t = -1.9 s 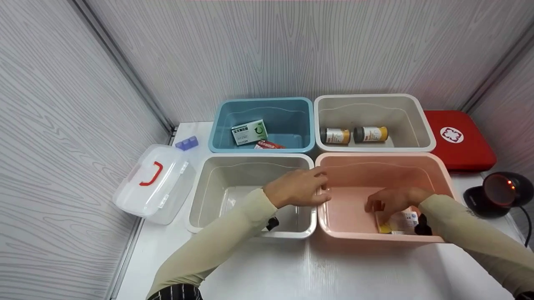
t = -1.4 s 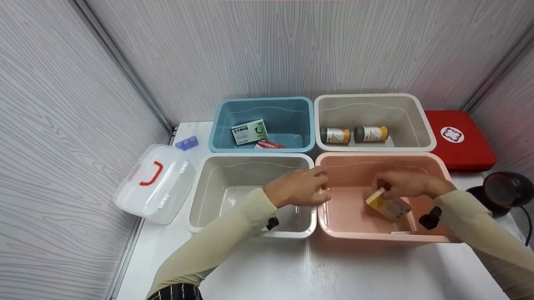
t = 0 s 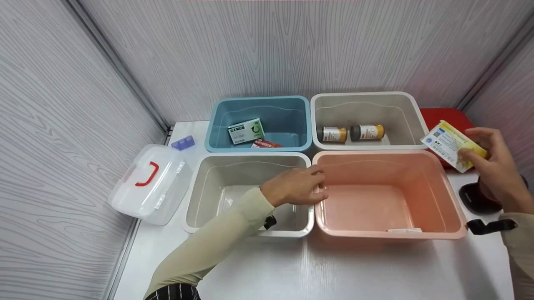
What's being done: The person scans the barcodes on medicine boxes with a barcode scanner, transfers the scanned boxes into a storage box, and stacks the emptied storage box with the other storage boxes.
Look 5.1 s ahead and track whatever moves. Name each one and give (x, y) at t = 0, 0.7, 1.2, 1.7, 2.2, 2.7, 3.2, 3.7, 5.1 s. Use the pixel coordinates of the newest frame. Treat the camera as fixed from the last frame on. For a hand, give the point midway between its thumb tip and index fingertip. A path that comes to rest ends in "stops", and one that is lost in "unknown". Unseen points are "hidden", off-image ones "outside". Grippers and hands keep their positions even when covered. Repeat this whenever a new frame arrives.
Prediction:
yellow and white medicine box: (454, 146) (466, 174) (462, 184) (464, 188) (477, 145) (406, 116) (341, 115) (298, 124) (280, 127)
right hand: (457, 136) (465, 167) (463, 177) (468, 181) (479, 137) (408, 112) (341, 109) (298, 117) (332, 171)

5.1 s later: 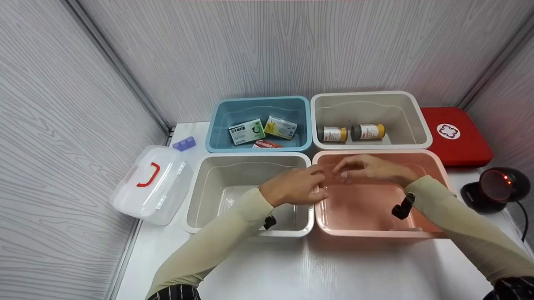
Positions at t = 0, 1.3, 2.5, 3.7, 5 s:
blue and white medicine box: (406, 229) (408, 227) (398, 166) (445, 138) (469, 182)
right hand: (333, 171) (385, 223) (382, 146) (449, 135) (469, 174)

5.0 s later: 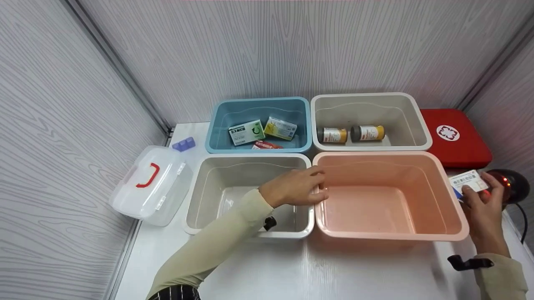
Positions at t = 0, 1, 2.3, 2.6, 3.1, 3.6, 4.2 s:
blue and white medicine box: (469, 184) (478, 154) (352, 99) (321, 108) (293, 115) (287, 122) (283, 140)
right hand: (469, 175) (481, 145) (354, 89) (322, 97) (292, 103) (283, 110) (277, 116)

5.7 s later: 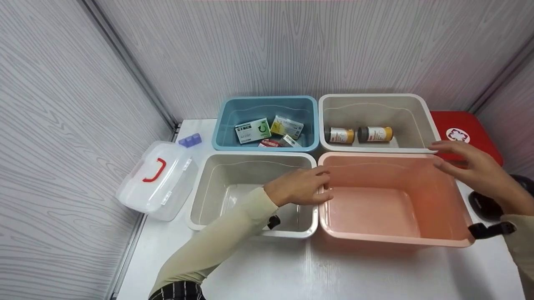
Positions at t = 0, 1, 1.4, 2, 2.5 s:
pink plastic storage box: (392, 198) (392, 198) (393, 198) (408, 188) (410, 162)
left hand: (326, 187) (328, 178) (326, 168) (330, 151) (322, 124)
right hand: (425, 153) (450, 204) (448, 205) (473, 194) (490, 169)

